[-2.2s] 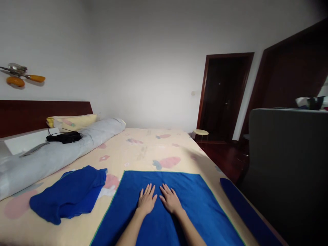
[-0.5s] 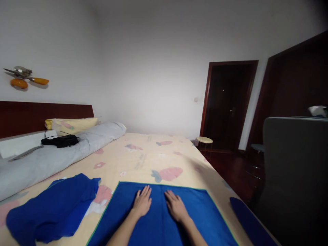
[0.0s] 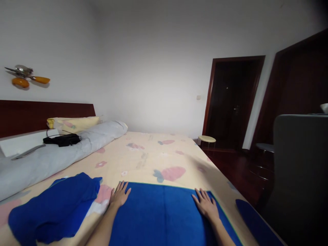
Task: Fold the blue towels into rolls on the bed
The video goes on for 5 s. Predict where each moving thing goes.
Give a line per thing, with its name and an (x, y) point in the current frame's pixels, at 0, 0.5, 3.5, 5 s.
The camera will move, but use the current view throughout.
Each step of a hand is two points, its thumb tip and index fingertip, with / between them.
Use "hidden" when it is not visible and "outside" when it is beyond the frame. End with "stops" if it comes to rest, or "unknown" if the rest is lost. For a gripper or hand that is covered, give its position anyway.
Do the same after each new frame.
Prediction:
blue towel with green trim: (165, 216) (165, 216) (165, 227) outside
left hand: (130, 189)/(127, 182) (150, 202)/(150, 191) (167, 194)/(164, 191) (143, 162)/(144, 161)
right hand: (192, 196)/(196, 189) (180, 204)/(180, 193) unknown

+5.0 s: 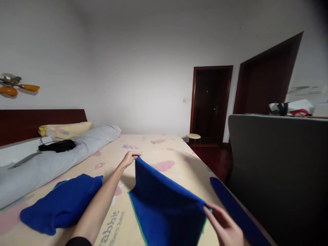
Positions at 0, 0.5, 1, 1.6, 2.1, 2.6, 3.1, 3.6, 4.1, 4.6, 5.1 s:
blue towel with green trim: (167, 208) (162, 187) (159, 185) (154, 185) (153, 181) (154, 163) (158, 200) (159, 210) stops
left hand: (140, 156)/(141, 156) (121, 161)/(122, 157) (118, 159)/(118, 159) (113, 161)/(111, 162) (118, 158)/(114, 159) (124, 147)/(122, 149) (118, 222)/(119, 225) (113, 241)/outside (154, 223)/(153, 208) (130, 238)/(132, 218) (139, 232)/(141, 214)

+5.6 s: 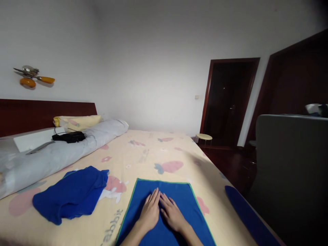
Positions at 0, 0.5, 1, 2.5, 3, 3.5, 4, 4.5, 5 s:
blue towel with green trim: (165, 210) (165, 210) (165, 210) (164, 215) (165, 220) (165, 217) stops
left hand: (154, 208)/(160, 193) (143, 186)/(141, 179) (166, 211)/(166, 198) outside/(125, 239) outside (119, 228)/(120, 225) (119, 230)/(129, 217) outside/(142, 227) (117, 241)/(131, 234)
right hand: (162, 210)/(158, 197) (183, 192)/(185, 185) (167, 209)/(166, 198) unknown

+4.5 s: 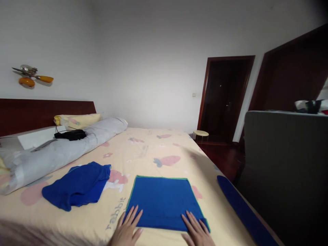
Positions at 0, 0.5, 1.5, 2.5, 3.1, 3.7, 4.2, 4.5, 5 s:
blue towel with green trim: (164, 203) (164, 202) (164, 196) (163, 203) (163, 202) (163, 202) (163, 195) stops
left hand: (139, 229)/(143, 211) (122, 223)/(134, 217) (144, 216)/(149, 201) (124, 207)/(128, 200) (151, 220)/(155, 203) (123, 214)/(134, 205) (131, 194)/(135, 187) (152, 201)/(156, 187) (136, 201)/(138, 188)
right hand: (184, 236)/(181, 216) (204, 227)/(197, 219) (179, 219)/(175, 205) (200, 210)/(196, 203) (169, 223)/(166, 205) (200, 217)/(194, 207) (192, 193)/(191, 189) (163, 202)/(159, 189) (187, 204)/(184, 192)

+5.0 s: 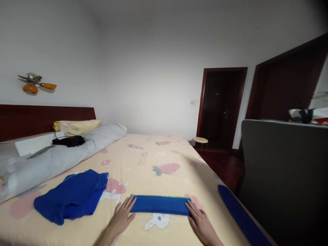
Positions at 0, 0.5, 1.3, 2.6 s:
blue towel with green trim: (161, 205) (161, 204) (160, 200) (158, 180)
left hand: (134, 213)/(136, 198) (128, 212)/(135, 198) (140, 201)/(144, 190) (141, 211)/(144, 200)
right hand: (187, 216)/(184, 203) (195, 215)/(188, 203) (176, 200)/(171, 190) (175, 159)/(171, 154)

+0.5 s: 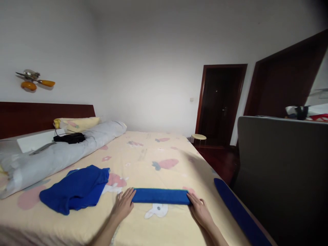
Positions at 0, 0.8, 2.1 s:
blue towel with green trim: (161, 196) (159, 192) (157, 173)
left hand: (129, 204)/(136, 191) (140, 194)/(145, 183) (142, 202)/(144, 193)
right hand: (192, 205)/(186, 195) (174, 192)/(170, 183) (173, 154)/(170, 149)

